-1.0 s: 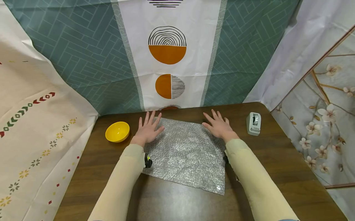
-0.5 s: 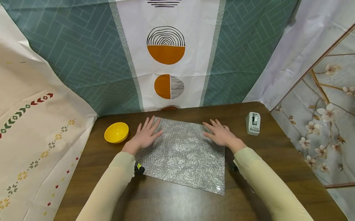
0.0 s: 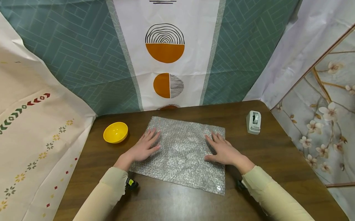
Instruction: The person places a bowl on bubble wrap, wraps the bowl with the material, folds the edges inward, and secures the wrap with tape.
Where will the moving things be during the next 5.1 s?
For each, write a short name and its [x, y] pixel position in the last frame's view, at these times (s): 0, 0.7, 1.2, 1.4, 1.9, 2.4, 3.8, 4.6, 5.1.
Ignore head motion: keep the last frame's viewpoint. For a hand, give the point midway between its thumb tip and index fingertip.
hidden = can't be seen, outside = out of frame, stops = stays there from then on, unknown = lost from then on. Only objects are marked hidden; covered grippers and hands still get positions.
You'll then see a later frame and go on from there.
left hand: [158, 140] [157, 149] [157, 150] [158, 150] [161, 149] [166, 147] stops
right hand: [204, 147] [205, 154] [206, 152] [206, 150] unknown

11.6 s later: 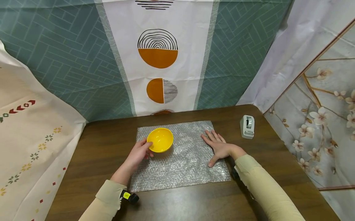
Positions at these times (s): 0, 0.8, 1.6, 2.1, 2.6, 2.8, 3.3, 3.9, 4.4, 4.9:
yellow bowl: [160, 140] [181, 144] stops
left hand: [151, 142] [170, 143] [172, 145] [171, 146] [162, 140] [156, 138] [162, 152] stops

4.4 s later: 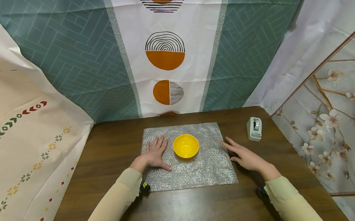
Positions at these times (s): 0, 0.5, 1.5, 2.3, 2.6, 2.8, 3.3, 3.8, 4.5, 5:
right hand: [224, 151] [228, 158] [224, 155] [215, 149] [210, 146] [207, 144] [198, 140] [196, 140] [193, 140] [191, 141]

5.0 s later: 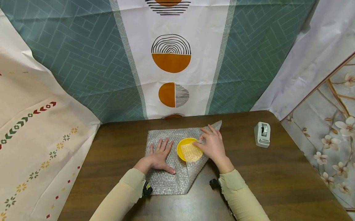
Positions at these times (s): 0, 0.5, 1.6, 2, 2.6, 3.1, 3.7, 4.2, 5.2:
left hand: [172, 156] [172, 156] [172, 156] [174, 147] [186, 156] [188, 160] [192, 161] stops
right hand: [195, 144] [194, 144] [194, 145] [193, 145] [194, 145] [193, 145] [193, 142] [197, 139] [200, 135]

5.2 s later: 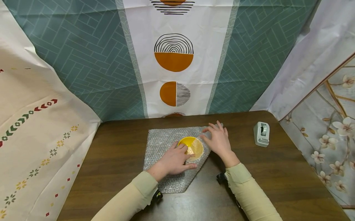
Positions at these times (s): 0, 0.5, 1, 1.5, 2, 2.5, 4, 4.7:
right hand: [200, 134] [217, 121] [218, 125] stops

